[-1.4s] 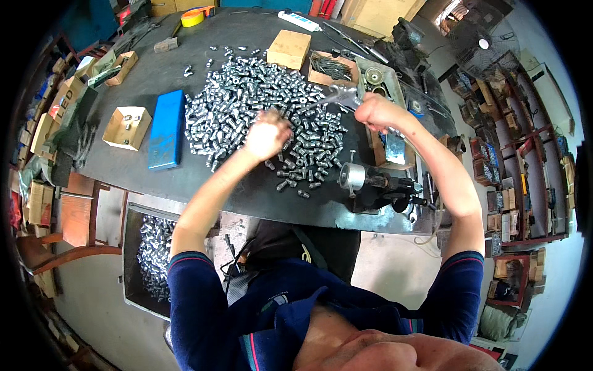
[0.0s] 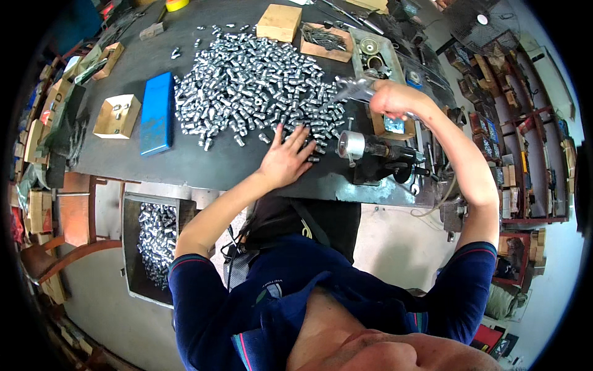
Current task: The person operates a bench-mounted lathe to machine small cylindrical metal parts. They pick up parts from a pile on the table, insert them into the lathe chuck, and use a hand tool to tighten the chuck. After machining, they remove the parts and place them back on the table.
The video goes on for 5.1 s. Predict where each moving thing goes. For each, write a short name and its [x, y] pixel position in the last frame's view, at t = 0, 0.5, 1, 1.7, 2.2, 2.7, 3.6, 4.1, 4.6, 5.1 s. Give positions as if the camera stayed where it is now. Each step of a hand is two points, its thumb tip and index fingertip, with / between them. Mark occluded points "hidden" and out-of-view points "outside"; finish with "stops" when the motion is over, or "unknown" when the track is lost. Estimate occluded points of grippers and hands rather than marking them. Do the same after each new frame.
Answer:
metal air blow gun: [355, 90] [366, 93] [355, 99] [312, 89] [328, 83] [249, 102] [290, 86] [366, 106] [360, 75] [377, 92]
pile of small silver metal parts: [255, 89] [256, 89] [255, 89] [251, 91] [247, 91] [231, 88] [241, 90] [252, 90] stops
left hand: [311, 166]/[313, 143] [317, 154]/[313, 135] [307, 155]/[307, 139] [261, 139]/[248, 122] [303, 143]/[286, 124] [300, 143]/[289, 123] [297, 142]/[288, 123] [309, 153]/[298, 128] [321, 132]/[314, 110] [316, 91]/[305, 74]
right hand: [378, 109]/[385, 109] [386, 114]/[391, 111] [375, 118]/[379, 115] [338, 104]/[346, 100] [355, 103]/[361, 98] [283, 107]/[291, 102] [315, 96]/[327, 94] [388, 123]/[394, 120] [381, 92]/[387, 97] [394, 111]/[399, 112]

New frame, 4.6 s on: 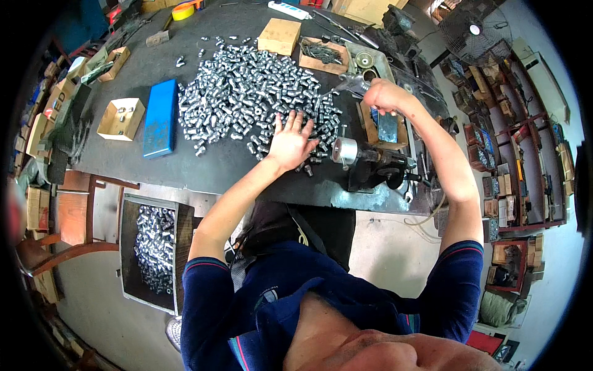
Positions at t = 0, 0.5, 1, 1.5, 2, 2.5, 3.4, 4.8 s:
metal air blow gun: [353, 86] [371, 101] [364, 96] [338, 103] [353, 113] [358, 83] [376, 89] [424, 110]
left hand: [317, 141]/[310, 120] [312, 103]/[302, 86] [313, 126]/[315, 114] [291, 129]/[291, 114] [302, 134]/[296, 119] stops
right hand: [373, 102]/[379, 107] [385, 120]/[391, 121] [378, 115]/[384, 117] [361, 123]/[368, 126] [372, 133]/[380, 135] [373, 102]/[381, 106] [394, 112]/[398, 117] [429, 140]/[424, 136]

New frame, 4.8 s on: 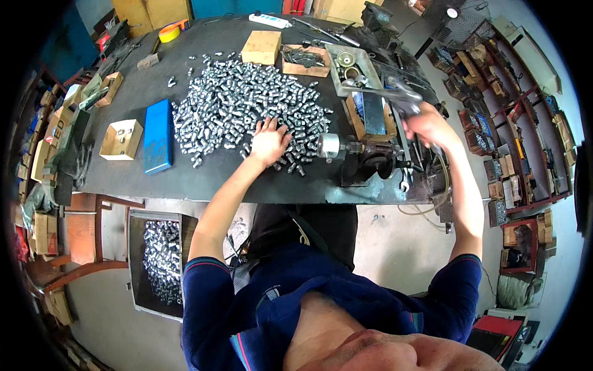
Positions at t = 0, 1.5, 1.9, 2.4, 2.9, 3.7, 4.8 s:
metal air blow gun: [400, 96] [308, 215] stops
lathe crank handle: [406, 164] [406, 164] [412, 167] [410, 151] [403, 161] [416, 147] [419, 160]
left hand: [288, 136]/[285, 126] [305, 151]/[307, 144] [313, 147]/[314, 144] [312, 153]/[313, 144] [315, 147]/[317, 143] stops
right hand: [413, 125]/[408, 123] [345, 229]/[339, 214] [437, 173]/[430, 163] [426, 142]/[424, 137] [402, 158]/[399, 155] [429, 131]/[424, 134] [434, 148]/[430, 149]

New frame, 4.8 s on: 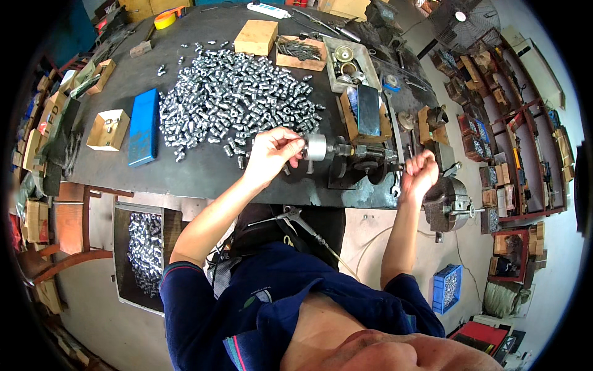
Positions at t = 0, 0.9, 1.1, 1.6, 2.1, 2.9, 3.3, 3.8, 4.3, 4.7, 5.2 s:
lathe crank handle: [413, 166] [407, 149] [411, 177] [390, 171] [389, 170] [390, 173] [390, 174] [390, 179] [398, 187] [404, 145] [395, 185]
small silver metal part: [304, 146] [302, 146] [280, 148] hidden hidden hidden hidden hidden hidden hidden hidden
small silver metal part: hidden hidden hidden hidden hidden [240, 160] [261, 172] [303, 145] stops
left hand: [301, 142]/[302, 142] [297, 139]/[300, 140] [273, 142]/[277, 142] [137, 223]/[137, 221] [241, 162]/[238, 161] [246, 167]/[241, 159] [257, 169]/[256, 165] [298, 145]/[301, 142] [300, 150]/[304, 143] stops
right hand: [430, 154]/[426, 155] [419, 137]/[418, 137] [427, 164]/[426, 164] [398, 163]/[393, 163] [395, 164]/[392, 162] [395, 165]/[392, 163] [395, 167]/[392, 164] [399, 171]/[395, 169] [409, 179]/[408, 177] [416, 136]/[413, 132] [406, 174]/[403, 174]

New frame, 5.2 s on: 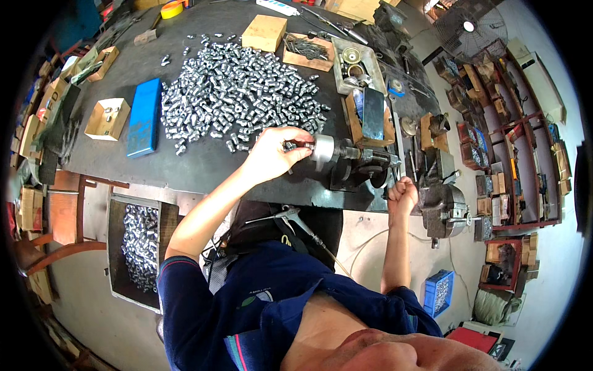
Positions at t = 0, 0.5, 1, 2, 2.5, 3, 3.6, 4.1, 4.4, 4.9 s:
lathe crank handle: [397, 190] [396, 171] [413, 184] [410, 192] [390, 182] [391, 184] [391, 192] [412, 154] [396, 161] [406, 190]
small silver metal part: hidden hidden hidden hidden [228, 142] [249, 150] [309, 146] stops
left hand: [309, 152]/[310, 141] [309, 143]/[305, 152] [304, 138]/[302, 156] [137, 217]/[133, 222] [234, 146]/[228, 143] [255, 153]/[252, 150] [304, 146]/[305, 141] stops
right hand: [407, 179]/[404, 179] [397, 158]/[393, 160] [427, 174]/[425, 174] [423, 185]/[422, 183] [399, 174]/[395, 173] [399, 177]/[395, 174] [403, 182]/[399, 180] [424, 143]/[420, 142] [398, 154]/[394, 152] [416, 181]/[415, 179]

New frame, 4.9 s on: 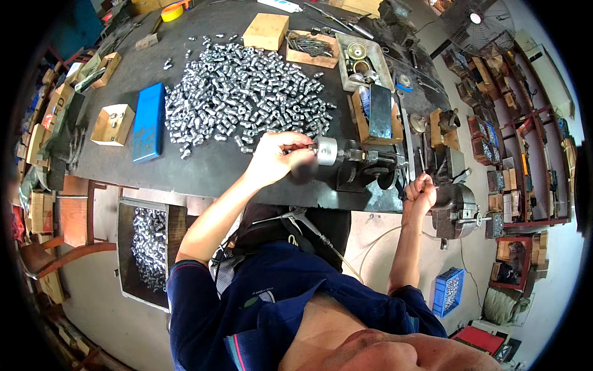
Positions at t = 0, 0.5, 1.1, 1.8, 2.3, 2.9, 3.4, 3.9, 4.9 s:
lathe crank handle: [414, 189] [406, 148] [400, 188] [417, 191] [399, 179] [400, 183] [413, 191] [408, 154] [411, 144]
small silver metal part: hidden hidden hidden hidden [245, 148] [309, 148] stops
left hand: [309, 152]/[310, 147] [308, 141]/[302, 158] [304, 139]/[301, 155] [145, 221]/[143, 227] [242, 154]/[244, 144] [301, 151]/[303, 147] [306, 151]/[309, 145] [309, 153]/[313, 145] [310, 144]/[309, 152]
right hand: [425, 180]/[423, 179] [410, 136]/[404, 136] [411, 176]/[407, 176] [432, 182]/[427, 183] [406, 171]/[403, 170] [408, 175]/[405, 173] [423, 182]/[421, 180] [411, 144]/[407, 143] [419, 135]/[414, 132]

